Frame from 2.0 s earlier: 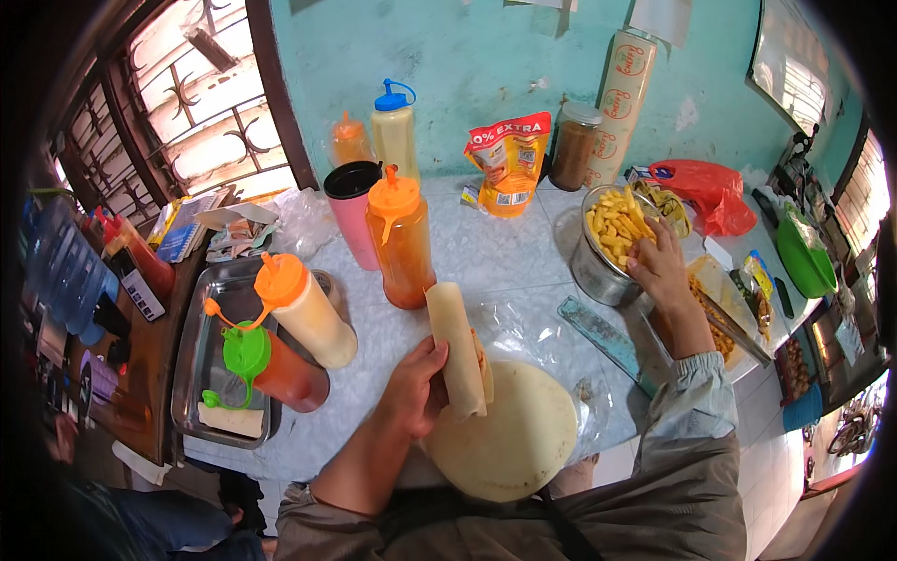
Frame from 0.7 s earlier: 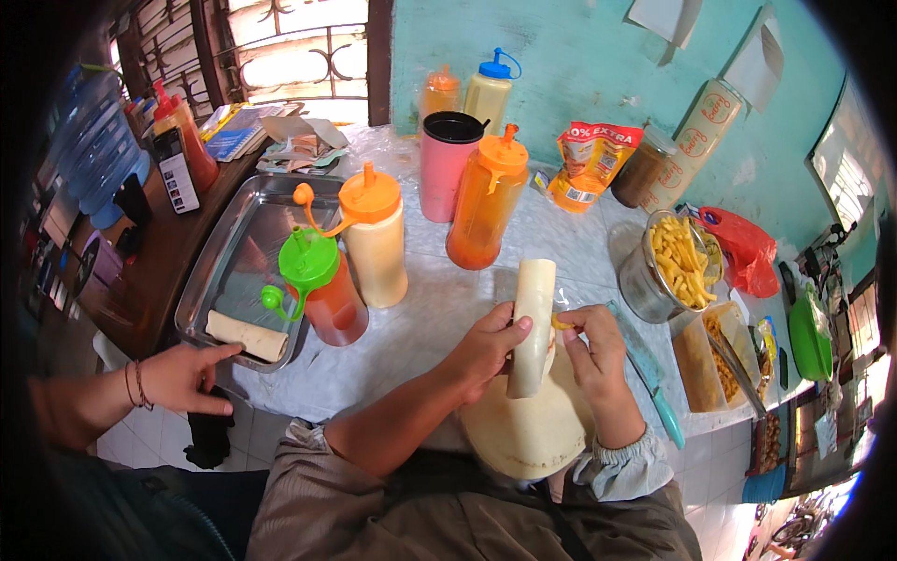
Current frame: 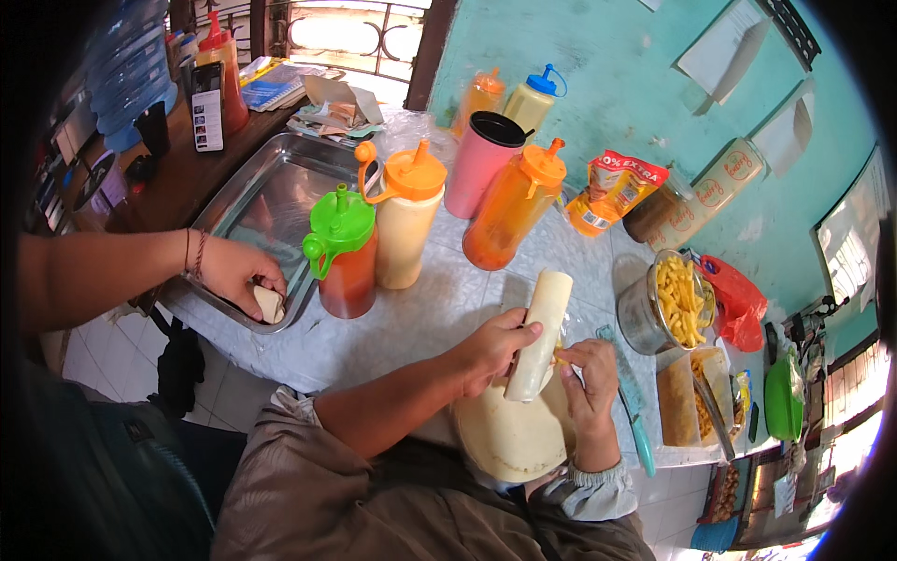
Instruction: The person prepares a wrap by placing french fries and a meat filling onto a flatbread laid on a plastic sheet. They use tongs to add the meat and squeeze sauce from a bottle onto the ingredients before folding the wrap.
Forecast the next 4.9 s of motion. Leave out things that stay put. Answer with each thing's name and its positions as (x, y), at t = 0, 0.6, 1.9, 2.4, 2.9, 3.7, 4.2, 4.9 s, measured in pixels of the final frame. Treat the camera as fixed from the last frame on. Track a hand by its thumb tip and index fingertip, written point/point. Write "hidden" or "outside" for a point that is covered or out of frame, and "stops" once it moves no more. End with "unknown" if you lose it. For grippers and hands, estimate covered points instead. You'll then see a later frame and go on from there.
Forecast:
rolled filled flatbread wrap: (538, 337) (537, 331) (533, 319) (516, 302) (522, 304) (559, 332) (531, 334) (233, 234)
short french fry: (561, 362) (553, 377) (530, 525) hidden hidden hidden hidden hidden
left hand: (541, 323)/(550, 325) (538, 318)/(549, 321) (540, 310)/(542, 309) (522, 290)/(521, 277) (497, 280)/(535, 288) (545, 323)/(559, 297) (537, 338)/(540, 308) (228, 230)/(216, 221)
right hand: (564, 366)/(564, 355) (557, 385)/(559, 379) (565, 492)/(542, 493) outside (516, 343)/(543, 298) (570, 348)/(586, 313) (540, 349)/(550, 306) (589, 419)/(605, 387)

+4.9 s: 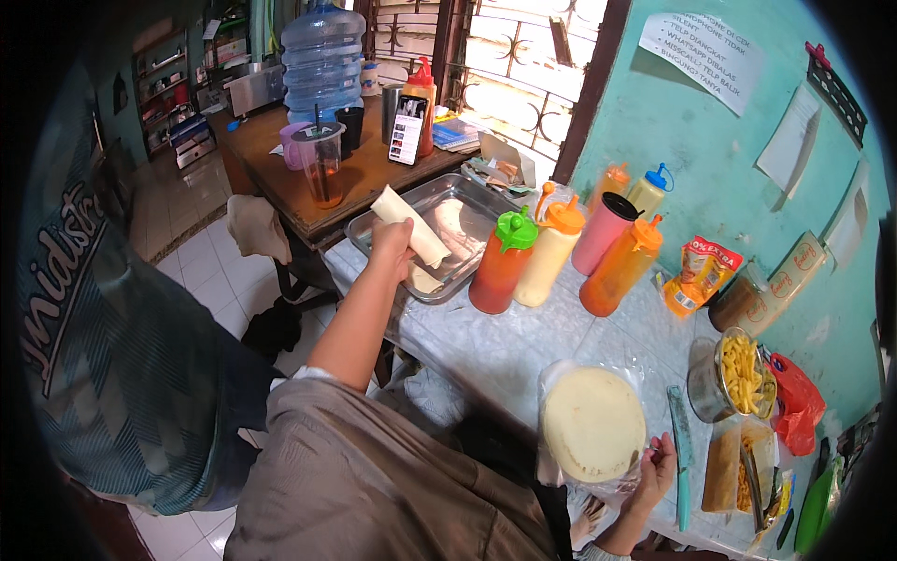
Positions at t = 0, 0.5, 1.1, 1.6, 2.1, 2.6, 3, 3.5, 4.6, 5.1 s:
rolled filled flatbread wrap: (411, 227) (439, 243) (434, 250) (429, 257) stops
left hand: (411, 221)/(399, 212) (441, 244)/(399, 205) (450, 266)/(447, 262) (445, 243)/(446, 233) (376, 434)/(379, 430) (324, 305)/(363, 296) (295, 295)/(335, 274) (278, 238)/(253, 249) (268, 248)/(265, 233) (274, 232)/(268, 210)
right hand: (645, 459)/(665, 435) (637, 465)/(652, 446) (636, 466)/(648, 451) (640, 461)/(651, 447) (639, 459)/(646, 450) (650, 460)/(658, 451) (653, 460)/(660, 451) (658, 457)/(668, 451) (663, 459)/(671, 455) (657, 451)/(663, 447)

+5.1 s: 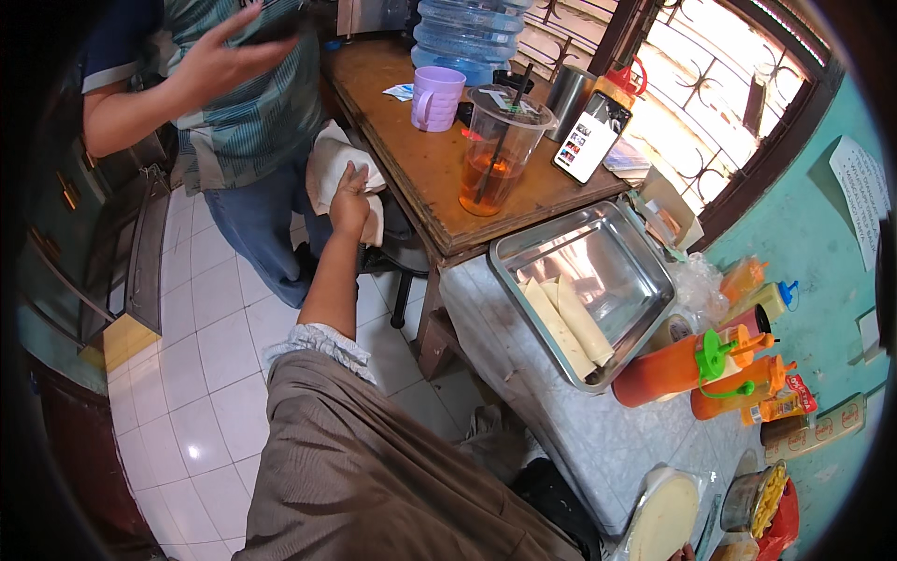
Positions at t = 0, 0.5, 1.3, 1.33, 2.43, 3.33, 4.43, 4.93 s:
stack of flatbreads on a plastic sheet: (663, 519) (663, 519) (663, 519) (663, 519) (663, 519) (657, 522) (650, 521) (646, 501)
white cloth rag: (342, 174) (365, 197) stops
left hand: (361, 193)/(361, 163) (291, 226)/(353, 186) (428, 310)/(432, 263) (448, 326)/(453, 288) (488, 402)/(485, 394) (521, 421)/(519, 403) (645, 475)/(631, 461) (652, 434)/(644, 428)
right hand: (684, 550)/(688, 546) (682, 551)/(686, 549) (672, 557)/(680, 551) (671, 557)/(679, 551) (665, 558)/(676, 551) (667, 555)/(682, 549) (667, 550)/(682, 545) (657, 544)/(669, 534)

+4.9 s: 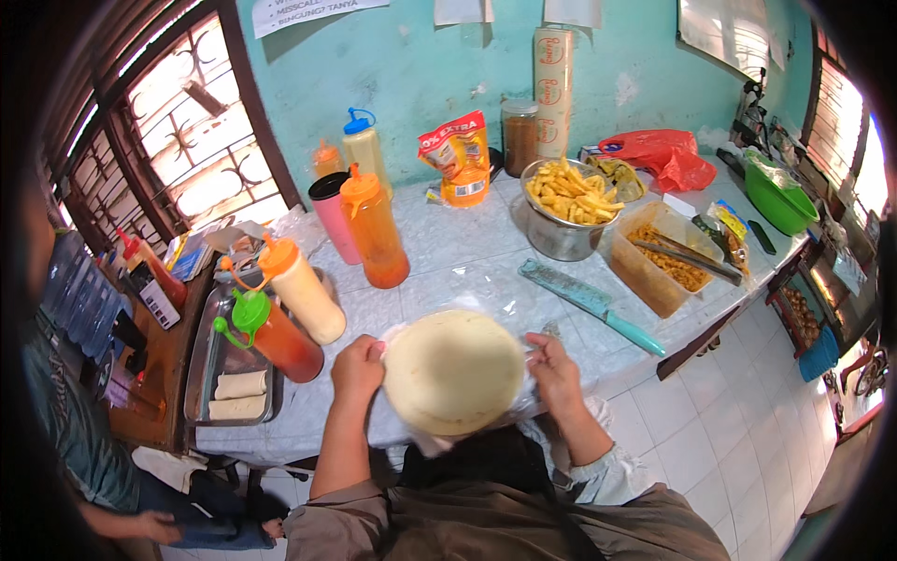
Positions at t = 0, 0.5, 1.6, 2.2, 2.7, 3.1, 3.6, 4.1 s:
long french fry: hidden hidden hidden hidden hidden (583, 119) (433, 373) (447, 368)
left hand: (380, 346)/(376, 349) (340, 391)/(339, 379) (328, 398)/(351, 382) (340, 394)/(361, 378) (354, 387)/(366, 369) (358, 386)/(372, 368) (406, 371)/(419, 358) (422, 379)/(425, 369)
right hand: (530, 363)/(527, 344) (619, 252)/(616, 240) (513, 229)/(513, 220) (589, 162)/(589, 161) (576, 187)/(586, 184) (590, 131)/(586, 135) (454, 398)/(455, 387) (468, 363)/(455, 355)

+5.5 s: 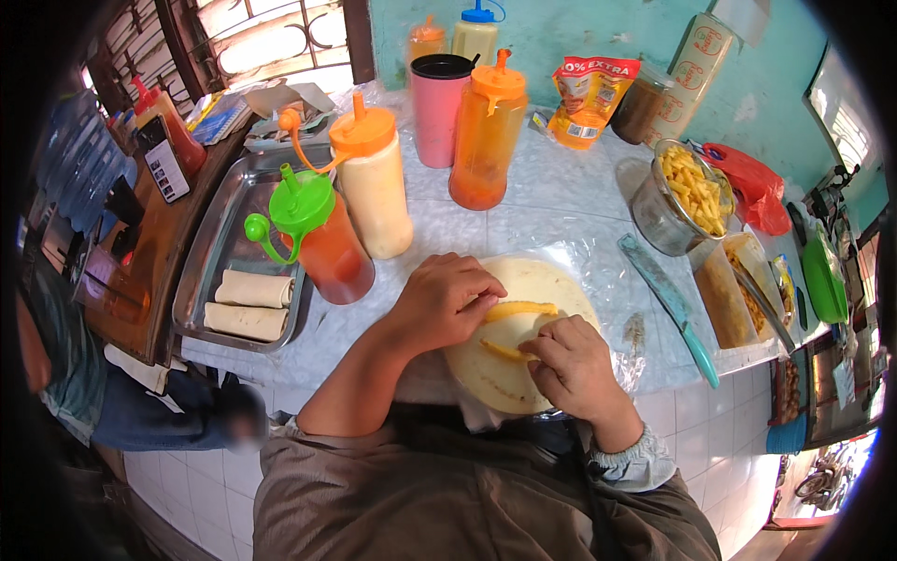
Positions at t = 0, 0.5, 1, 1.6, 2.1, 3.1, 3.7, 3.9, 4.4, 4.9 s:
long curved french fry: (506, 352) (519, 354) (529, 354) (521, 347) (503, 347) (514, 349) stops
thin french fry: hidden hidden hidden hidden hidden hidden hidden hidden (730, 174) (540, 292)
left hand: (494, 306)/(498, 297) (497, 362)/(496, 352) (498, 364)/(497, 347) (489, 342)/(496, 326) (490, 314)/(503, 299) (486, 321)/(496, 302) (476, 284)/(480, 275) (474, 281)/(478, 273) (480, 284)/(481, 272) (506, 309)/(512, 294)
right hand: (543, 366)/(533, 348) (540, 360)/(533, 347) (559, 363)/(557, 343) (552, 358)/(551, 333) (536, 354)/(532, 344) (643, 285)/(648, 262) (721, 202)/(717, 193) (704, 199)/(701, 184) (726, 176)/(723, 162) (552, 297)/(553, 271)

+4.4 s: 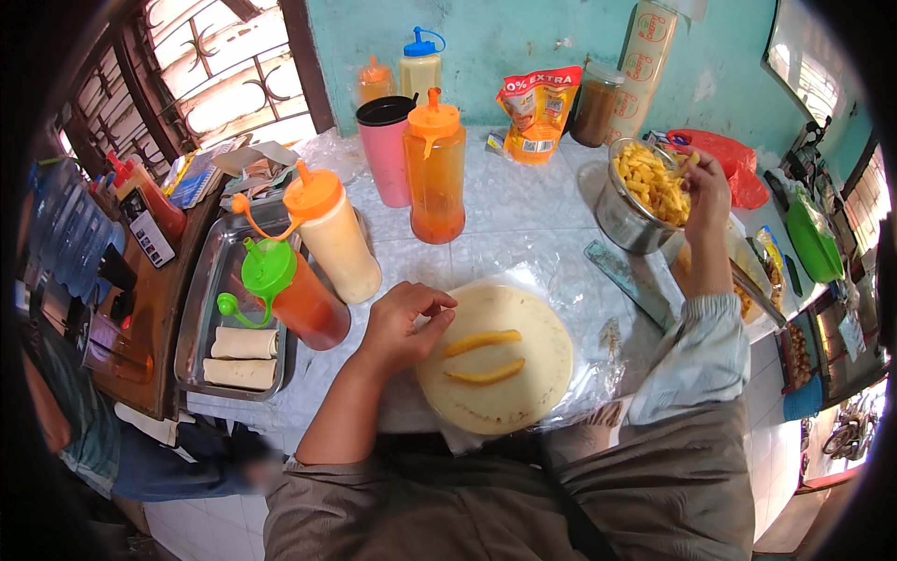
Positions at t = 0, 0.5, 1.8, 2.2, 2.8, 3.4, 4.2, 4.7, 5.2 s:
thin french fry: (688, 163) (498, 320) (548, 355) (540, 353) (538, 358) (525, 363) (537, 357) stops
small broken piece of french fry: hidden hidden hidden (448, 292) (465, 317) (500, 323) (540, 329) stops
left hand: (448, 316)/(447, 305) (472, 338)/(476, 323) (450, 301)/(457, 291) (443, 296)/(444, 284) (456, 317)/(464, 309) (471, 334)/(478, 302) (470, 336)/(476, 319) (472, 341)/(478, 327) (470, 337)/(476, 332)
right hand: (685, 165)/(681, 151) (513, 321)/(511, 297) (551, 358)/(548, 346) (553, 359)/(546, 344) (548, 365)/(539, 347) (515, 361)/(515, 338) (548, 334)/(552, 320) (549, 332)/(546, 323) (550, 327)/(542, 316)

